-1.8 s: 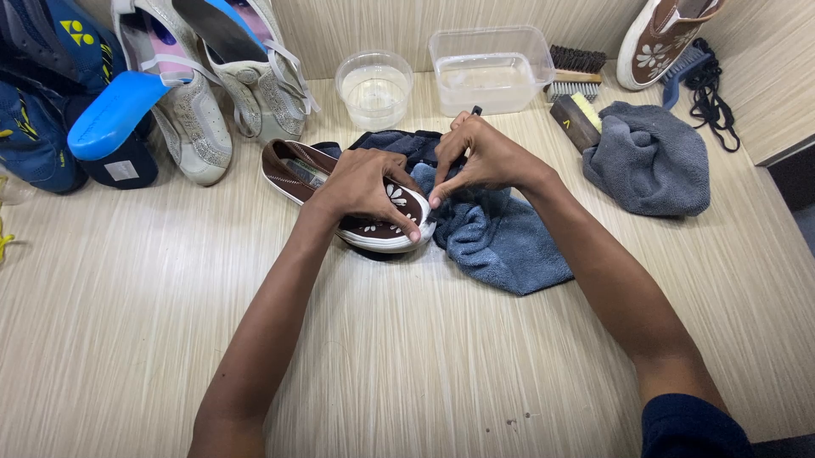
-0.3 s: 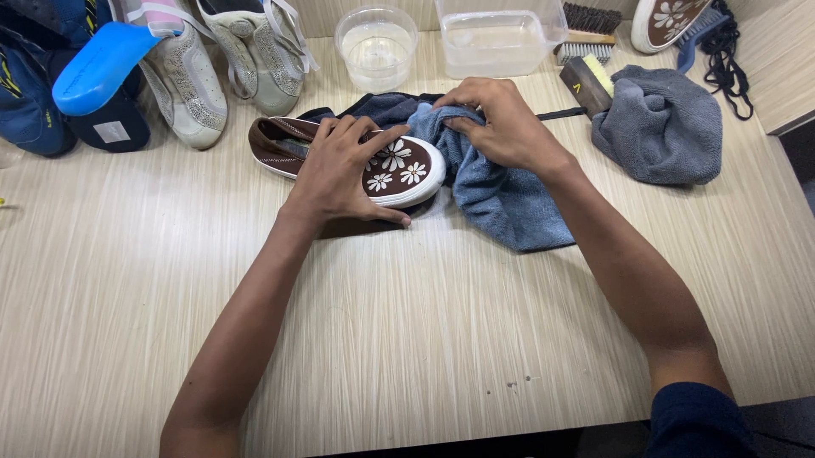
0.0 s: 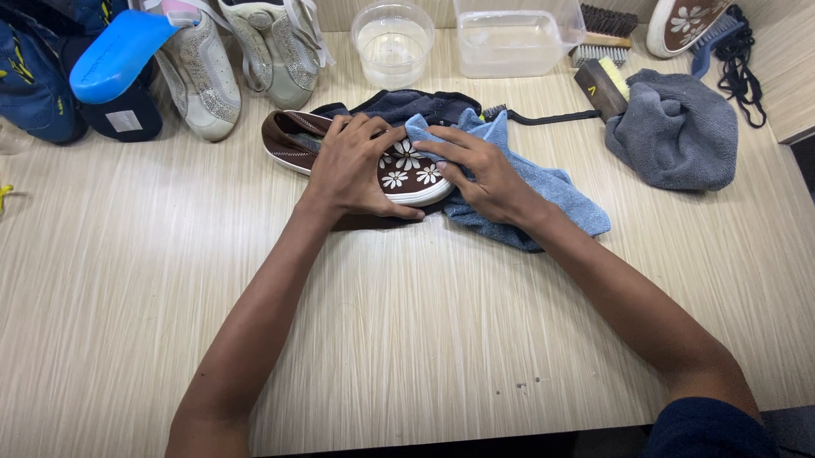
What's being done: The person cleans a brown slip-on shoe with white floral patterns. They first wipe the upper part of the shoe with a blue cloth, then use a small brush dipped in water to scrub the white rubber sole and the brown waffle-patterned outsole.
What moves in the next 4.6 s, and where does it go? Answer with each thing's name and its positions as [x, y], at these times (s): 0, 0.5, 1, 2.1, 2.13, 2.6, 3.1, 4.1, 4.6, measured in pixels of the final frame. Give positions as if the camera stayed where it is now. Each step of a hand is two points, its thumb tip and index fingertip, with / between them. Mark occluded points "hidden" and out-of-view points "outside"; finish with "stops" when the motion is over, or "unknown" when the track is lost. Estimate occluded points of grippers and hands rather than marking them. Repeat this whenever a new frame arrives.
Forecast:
brown slip-on shoe with white flowers: [359, 159] [363, 157] [361, 159] [371, 165] [372, 165] [373, 164] [389, 169] [378, 187] [389, 186]
light blue cloth: [516, 184] [532, 193] [527, 201] [534, 197] [536, 195] [536, 199] [539, 195] [531, 191] [514, 190]
left hand: [423, 222]/[409, 138] [422, 223]/[421, 137] [431, 212]/[420, 132] [437, 210]/[427, 131] [439, 210]/[428, 131] [441, 215]/[433, 135] [445, 246]/[436, 129] [361, 170]/[345, 170] [377, 167]/[369, 174]
right hand: [443, 159]/[417, 143] [462, 182]/[453, 166] [463, 174]/[461, 125] [490, 135]/[478, 129] [492, 131]/[478, 124] [470, 158]/[453, 154] [494, 155]/[450, 138] [490, 145]/[467, 148] [431, 179]/[421, 167]

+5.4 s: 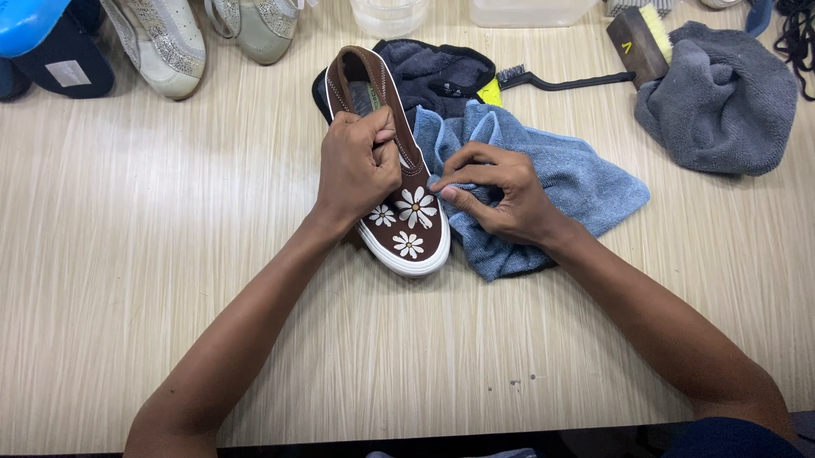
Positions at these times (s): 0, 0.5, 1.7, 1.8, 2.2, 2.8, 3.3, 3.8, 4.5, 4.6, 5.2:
brown slip-on shoe with white flowers: [385, 163] [382, 158] [390, 138] [402, 132] [426, 113] [427, 97] [449, 130] [452, 60] [363, 63] [357, 66] [325, 49]
light blue cloth: [532, 188] [587, 162] stops
small black long-handled brush: [567, 83] [567, 83] [567, 83] [567, 83] [567, 83] [567, 83] [567, 83] [567, 83] [567, 83] [567, 83] [572, 47]
left hand: [381, 147]/[380, 156] [366, 146]/[368, 149] [390, 108]/[369, 138] [377, 83]/[355, 126] [370, 164]/[328, 56] [414, 149]/[327, 58] [443, 187]/[385, 109] [466, 114]/[426, 71] [466, 31]/outside [463, 20]/outside [377, 23]/[365, 31]
right hand: [441, 184]/[434, 186] [550, 69]/[545, 54] [445, 225]/[434, 105] [493, 165]/[458, 112] [501, 140]/[487, 117] [449, 169]/[449, 118] [486, 124]/[494, 90] [471, 98]/[481, 61] [453, 69]/[466, 23] [446, 49]/[462, 5] [549, 49]/[565, 33]

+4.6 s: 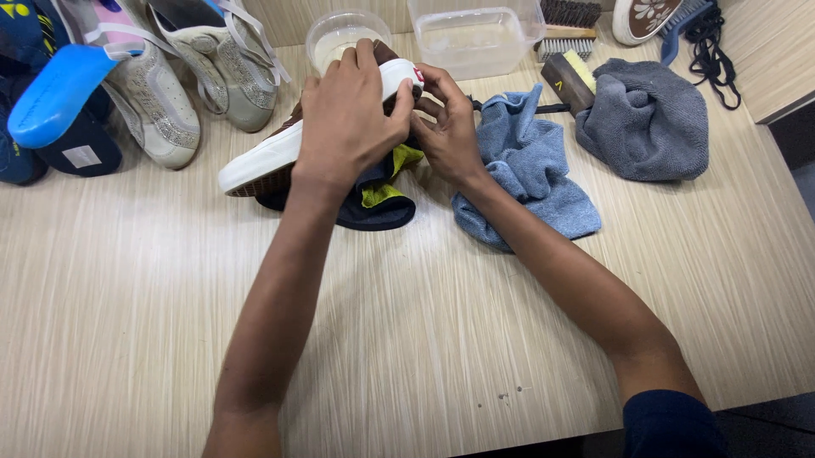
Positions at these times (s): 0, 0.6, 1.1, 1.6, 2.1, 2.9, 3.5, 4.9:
brown slip-on shoe with white flowers: [325, 125] [296, 114] [291, 111] [302, 113] [292, 109] [252, 132] [272, 111] [311, 142]
light blue cloth: [525, 172] [525, 172] [526, 172] [507, 188] stops
small black long-handled brush: [535, 109] [506, 92] [504, 75] [520, 27] [526, 2] [526, 57] [529, 63] [464, 126]
left hand: [408, 81]/[375, 64] [336, 90]/[328, 97] [306, 80]/[308, 96] [337, 78]/[332, 104] [367, 85]/[326, 104] [241, 102]/[289, 105] [278, 40]/[298, 95] [383, 82]/[374, 125]
right hand: [397, 104]/[407, 70] [491, 94]/[503, 80] [483, 77]/[482, 70] [495, 25]/[490, 15] outside [491, 17]/[504, 36] [512, 35]/[518, 47] [435, 104]/[446, 146]

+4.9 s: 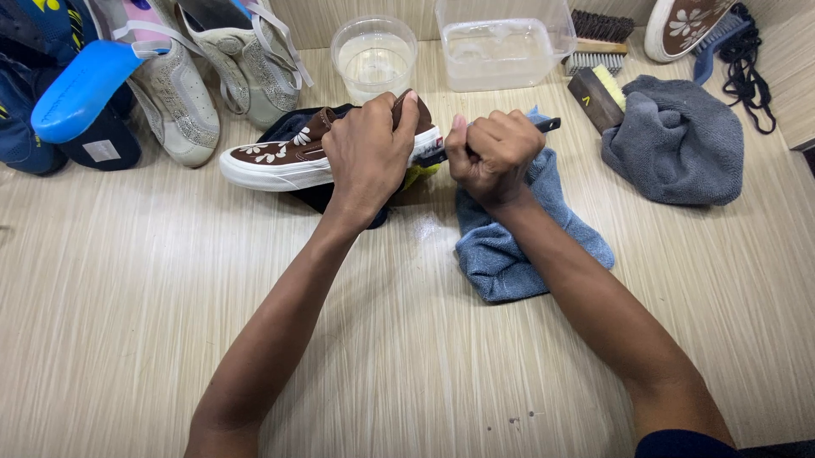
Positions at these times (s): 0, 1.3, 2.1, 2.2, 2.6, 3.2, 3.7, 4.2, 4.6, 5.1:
brown slip-on shoe with white flowers: [331, 150] [326, 160] [333, 153] [336, 150] [344, 145] [345, 144] [325, 169] stops
small black long-handled brush: [489, 141] [469, 150] [453, 149] [466, 134] [467, 129] [465, 131] [469, 118] [466, 136] stops
left hand: [407, 92]/[396, 135] [374, 118]/[371, 162] [359, 96]/[365, 152] [353, 90]/[352, 148] [372, 77]/[355, 133] [424, 35]/[418, 66] [401, 220]/[408, 157] [388, 229]/[403, 175] [392, 235]/[404, 174] [396, 233]/[400, 169]
right hand: [459, 116]/[468, 159] [448, 129]/[455, 173] [441, 131]/[441, 166] [456, 116]/[461, 153] [461, 141]/[452, 145] [400, 132]/[423, 89] [444, 162]/[441, 138] [430, 185]/[445, 163] [426, 177]/[440, 160] [424, 189]/[440, 169]

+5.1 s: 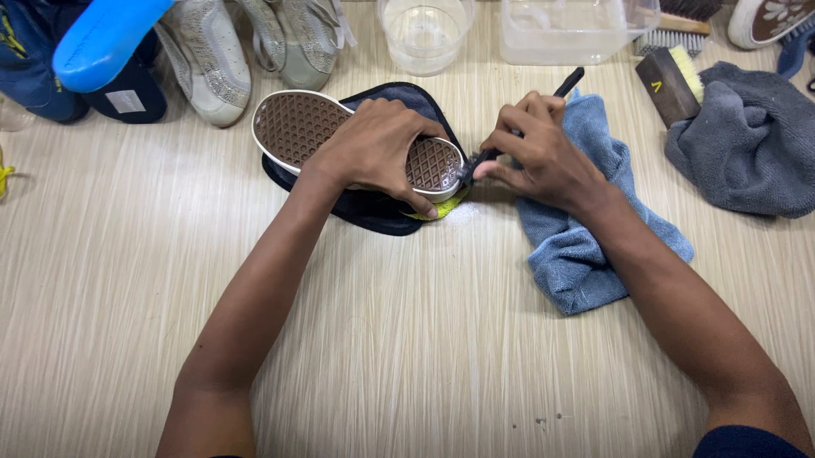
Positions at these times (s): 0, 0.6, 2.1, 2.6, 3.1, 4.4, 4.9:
brown slip-on shoe with white flowers: [359, 146] [359, 144] [359, 137] [377, 137] [417, 137] [440, 144] [442, 142]
small black long-handled brush: [522, 126] [530, 118] [560, 93] [654, 14] [642, 22] [578, 114] [575, 113]
left hand: [437, 221]/[445, 150] [443, 216]/[445, 145] [447, 211]/[453, 118] [383, 191]/[369, 102] [404, 197]/[367, 95] [431, 208]/[391, 121] [436, 207]/[394, 123]
right hand: [470, 175]/[487, 153] [476, 162]/[489, 140] [517, 106]/[520, 100] outside [553, 20]/[580, 55] [533, 92]/[546, 123] [541, 86]/[549, 117]

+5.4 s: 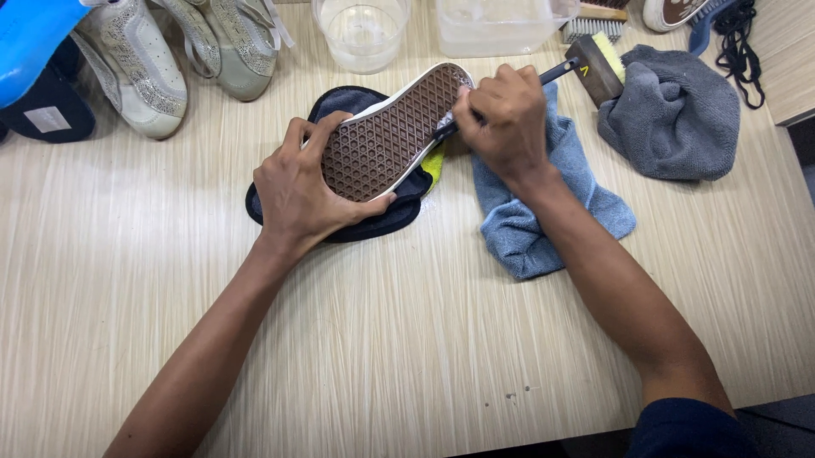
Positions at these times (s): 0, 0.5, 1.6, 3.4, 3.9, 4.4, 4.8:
brown slip-on shoe with white flowers: [392, 135] [395, 135] [393, 136] [414, 113] [362, 92] [352, 87] [354, 87]
small black long-handled brush: [504, 98] [535, 84] [485, 116] hidden [476, 113] [551, 97] [476, 183]
dark navy and yellow cloth: [350, 172] [350, 172] [350, 172] [350, 172] [386, 168] [395, 157] [397, 154]
left hand: [397, 197]/[342, 119] [394, 199]/[344, 120] [399, 198]/[344, 119] [407, 180]/[365, 93] [355, 167]/[307, 94] [350, 169]/[294, 92] [357, 167]/[294, 93]
right hand: [472, 80]/[486, 111] [495, 67]/[507, 100] [447, 101]/[464, 128] unknown

